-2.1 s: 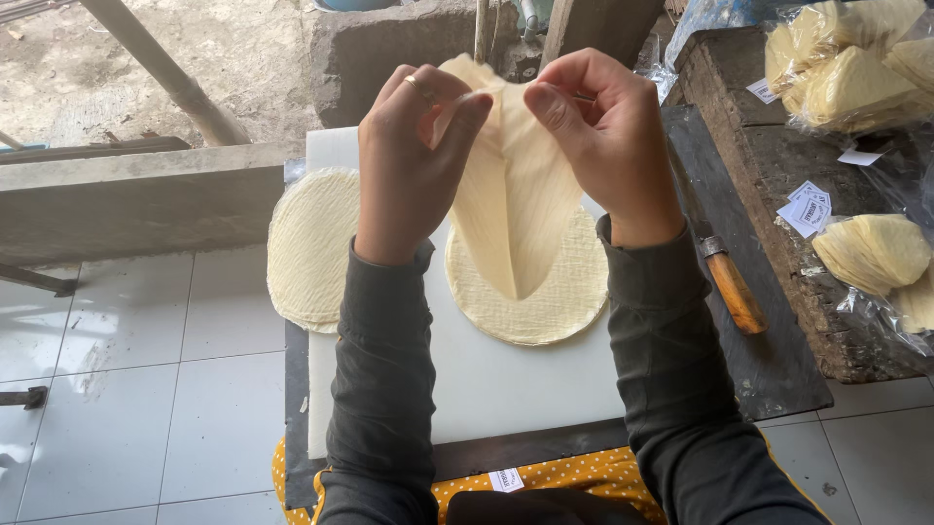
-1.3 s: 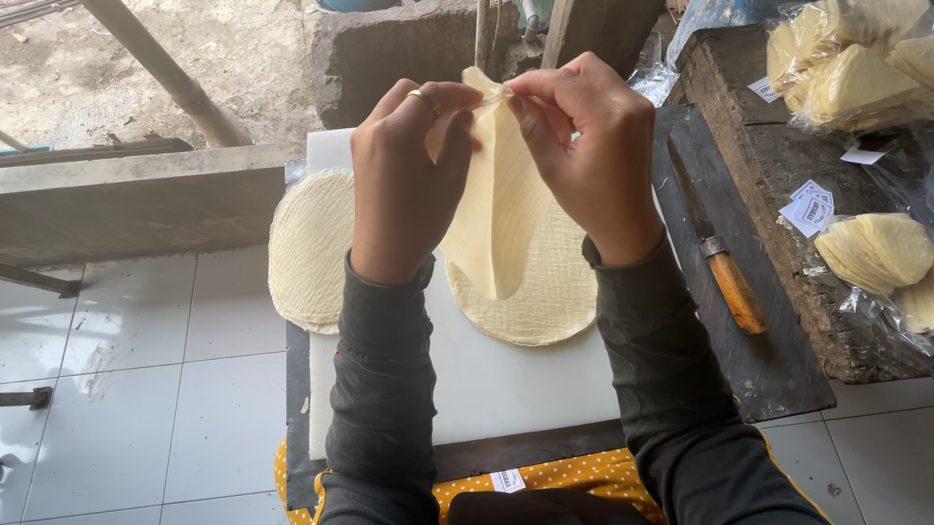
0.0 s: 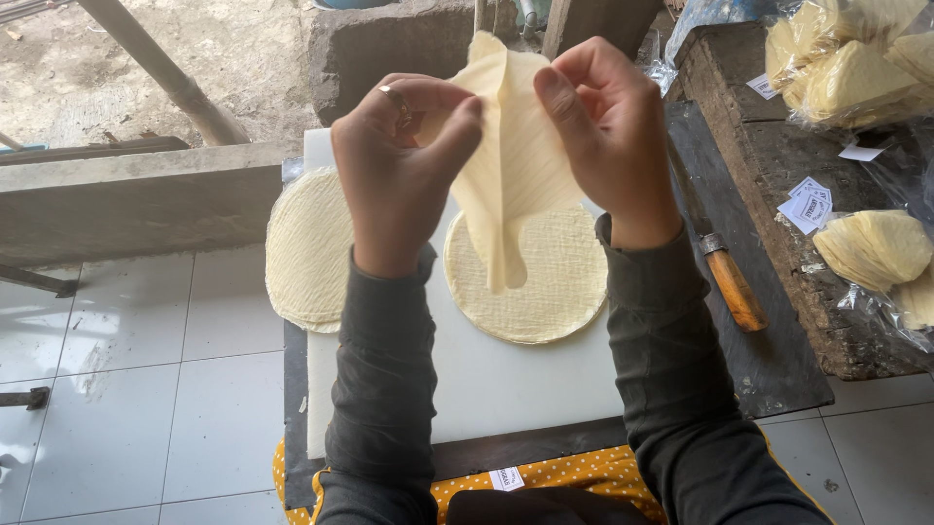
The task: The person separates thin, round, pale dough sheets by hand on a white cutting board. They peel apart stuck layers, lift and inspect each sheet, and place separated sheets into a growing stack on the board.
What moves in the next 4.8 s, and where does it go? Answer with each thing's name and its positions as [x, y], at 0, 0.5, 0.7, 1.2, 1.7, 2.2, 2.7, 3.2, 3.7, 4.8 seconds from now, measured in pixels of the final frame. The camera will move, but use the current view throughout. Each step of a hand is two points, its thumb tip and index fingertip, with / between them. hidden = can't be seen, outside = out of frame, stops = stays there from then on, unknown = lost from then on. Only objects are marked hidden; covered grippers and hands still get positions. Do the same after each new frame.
thin round pale dough sheet: [528, 157] [552, 182] [540, 162] [541, 183] [554, 179] [525, 212] [555, 133] [555, 163] [732, 191] [581, 413]
thin round pale dough sheet: [483, 166] [498, 182] [491, 168] [496, 184] [483, 176] [501, 209] [450, 132] [406, 138] [372, 285] [354, 278]
left hand: [473, 107]/[464, 98] [490, 124]/[483, 111] [482, 122]/[478, 117] [507, 117]/[476, 103] [456, 132]/[456, 124] [520, 115]/[512, 98] [395, 65]/[395, 76] [291, 83]/[284, 68] [279, 227]/[280, 223] [533, 316]/[522, 309]
right hand: [545, 80]/[548, 93] [542, 80]/[547, 89] [557, 80]/[559, 87] [565, 73]/[564, 85] [574, 81]/[576, 94] [534, 116]/[533, 106] [600, 67]/[603, 81] [658, 46]/[635, 49] [775, 96]/[752, 86] [636, 307]/[638, 298]

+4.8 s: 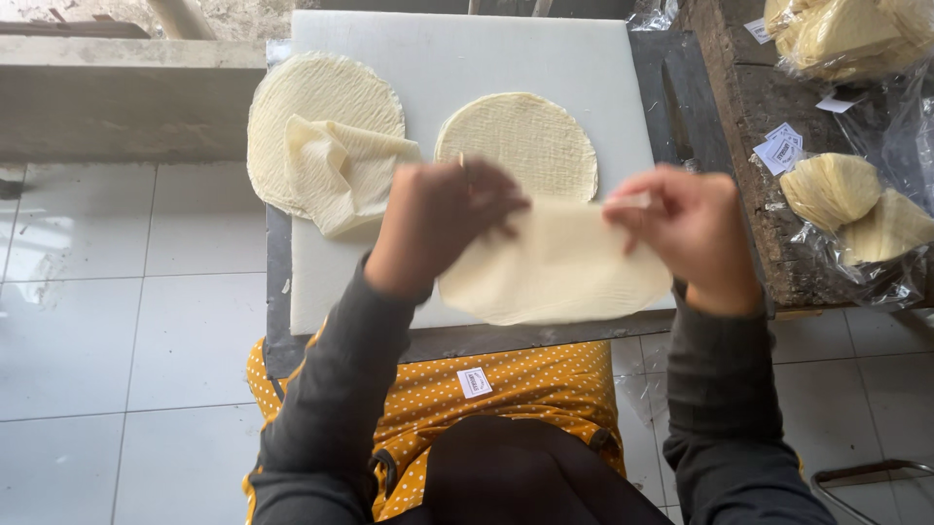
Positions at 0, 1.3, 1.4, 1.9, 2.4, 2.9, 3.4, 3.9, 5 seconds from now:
thin round pale dough sheet: [555, 262] [515, 158] [520, 169] [520, 169] [520, 169] [520, 169] [520, 169] [520, 169] hidden
thin round pale dough sheet: [344, 174] [344, 174] [344, 174] [344, 174] [322, 161] [451, 282] [471, 314] [565, 253] [521, 159]
left hand: [515, 205]/[504, 200] [454, 122]/[448, 90] [462, 124]/[452, 87] [492, 182]/[479, 130] [390, 140]/[381, 135] [398, 242]/[411, 227] [474, 291]/[457, 264] [475, 198]/[475, 190] [463, 129]/[456, 99]
right hand: [614, 209]/[617, 204] [568, 132]/[569, 115] [569, 137]/[573, 117] [507, 190]/[506, 134] [507, 185]/[507, 130] [461, 279]/[481, 189] [485, 309]/[466, 294] [610, 174]/[597, 170] [561, 127]/[565, 98]

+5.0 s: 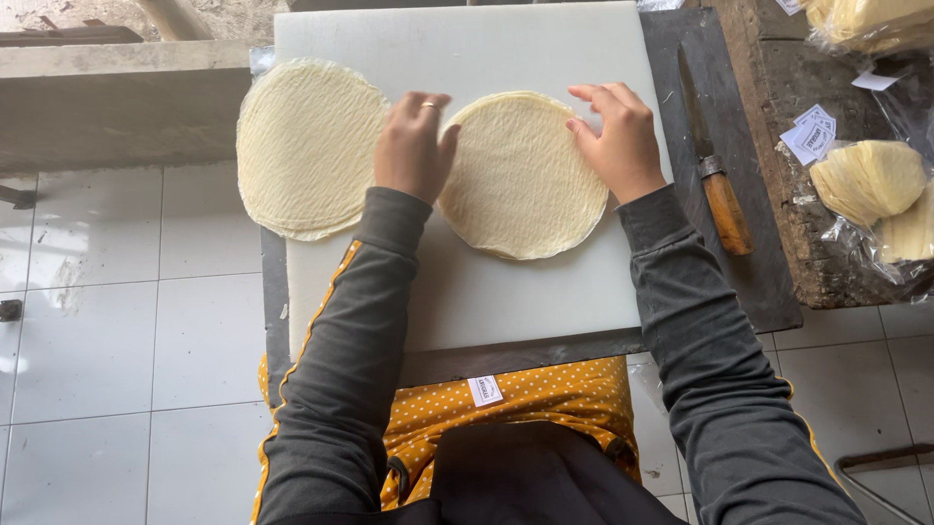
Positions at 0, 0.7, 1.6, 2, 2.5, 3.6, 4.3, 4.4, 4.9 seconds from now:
stuck layers of round pale dough: [315, 149] [300, 170] [65, 173] [341, 138] [407, 192] [448, 176] [447, 171] [448, 169] [452, 164]
left hand: [459, 130]/[449, 98] [405, 153]/[392, 149] [68, 166]/[43, 159] [390, 150]/[374, 114] [404, 127]/[398, 107] [470, 175]/[463, 183] [479, 179]/[481, 186] [476, 174]/[474, 180] [495, 186]/[476, 190]
right hand: [566, 123]/[570, 91] [516, 173]/[519, 125] [390, 170]/[371, 143] [495, 93]/[448, 42] [539, 109]/[537, 95] [482, 156]/[492, 160] [499, 176]/[498, 179] [503, 170]/[502, 175] [494, 175]/[490, 180]

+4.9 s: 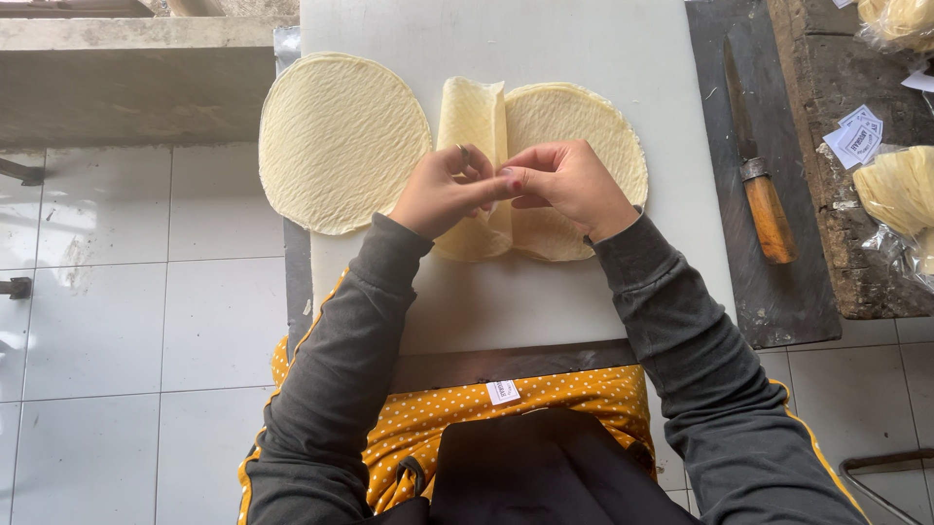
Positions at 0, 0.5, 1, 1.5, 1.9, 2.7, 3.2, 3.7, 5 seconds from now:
left hand: [510, 183]/[490, 185] [492, 177]/[483, 176] [487, 170]/[470, 158] [474, 168]/[478, 167] [503, 186]/[467, 153] [473, 175]/[450, 150] [470, 187]/[480, 185] [500, 197]/[489, 190] [460, 188]/[463, 160]
right hand: [509, 171]/[504, 176] [511, 169]/[511, 168] [506, 170]/[508, 169] [523, 175]/[506, 149] [515, 180]/[501, 139] [512, 188]/[515, 162] [517, 182]/[507, 179] [496, 198]/[510, 191] [535, 202]/[516, 191]

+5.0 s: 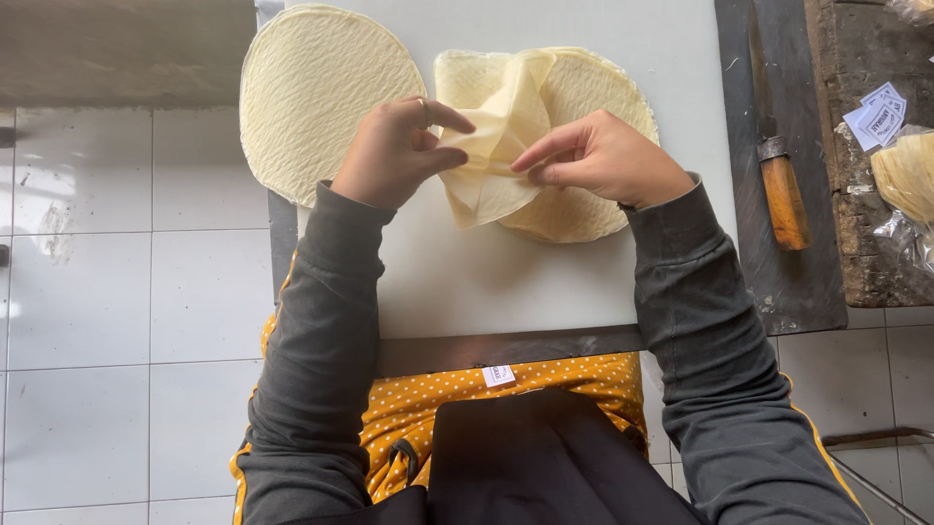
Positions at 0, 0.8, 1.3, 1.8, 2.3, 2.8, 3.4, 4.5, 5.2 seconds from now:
stuck layers of round pale dough: [492, 136] [493, 133] [506, 125] [517, 125] [500, 125] [515, 147] [512, 136] [499, 123] [511, 120]
left hand: [460, 161]/[465, 131] [461, 146]/[457, 108] [509, 183]/[486, 97] [481, 137]/[491, 107] [518, 159]/[513, 99] [514, 154]/[488, 107] [467, 124]/[473, 103] [487, 121]/[500, 110] [481, 142]/[487, 114]
right hand: [539, 178]/[520, 165] [531, 171]/[507, 163] [508, 159]/[514, 135] [563, 110]/[559, 54] [543, 159]/[551, 62] [535, 120]/[524, 108] [544, 148]/[534, 129] [545, 126]/[523, 89] [533, 151]/[524, 120]

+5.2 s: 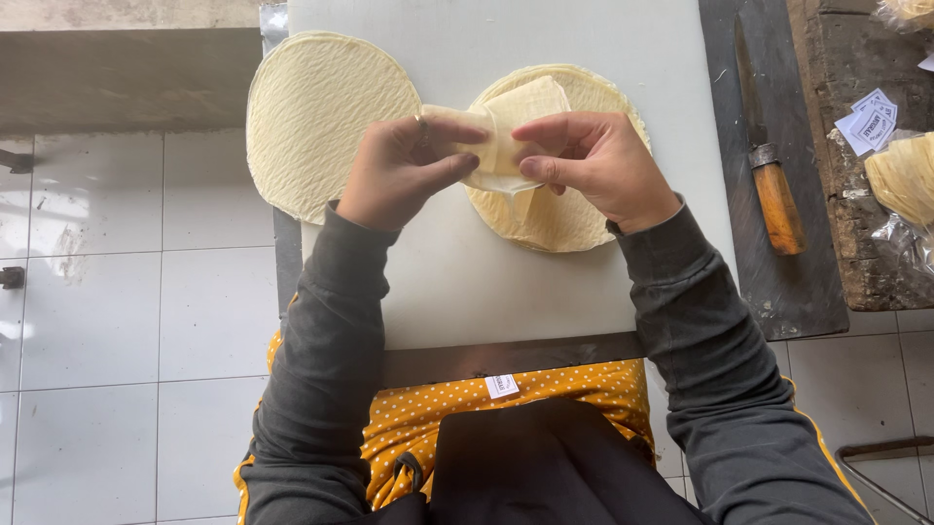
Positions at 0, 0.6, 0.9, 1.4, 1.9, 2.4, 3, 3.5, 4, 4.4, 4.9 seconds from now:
stuck layers of round pale dough: [505, 137] [501, 140] [499, 132] [503, 134] [506, 132] [513, 138] [506, 133] [509, 136] [509, 133] [487, 195] [612, 260]
left hand: [476, 159]/[481, 132] [475, 167]/[495, 116] [496, 176]/[507, 147] [483, 169]/[499, 154] [509, 177]/[498, 161] [476, 173]/[482, 148] [490, 152]/[493, 155] [497, 156]/[492, 157] [479, 147]/[457, 102] [482, 175]/[498, 145] [594, 174]/[568, 151]
right hand: [527, 166]/[517, 136] [512, 176]/[502, 127] [514, 166]/[506, 123] [529, 168]/[517, 146] [514, 164]/[510, 147] [536, 174]/[531, 153] [528, 152]/[521, 123] [520, 161]/[519, 123] [520, 180]/[534, 89] [490, 226]/[492, 205] [659, 154]/[660, 108]

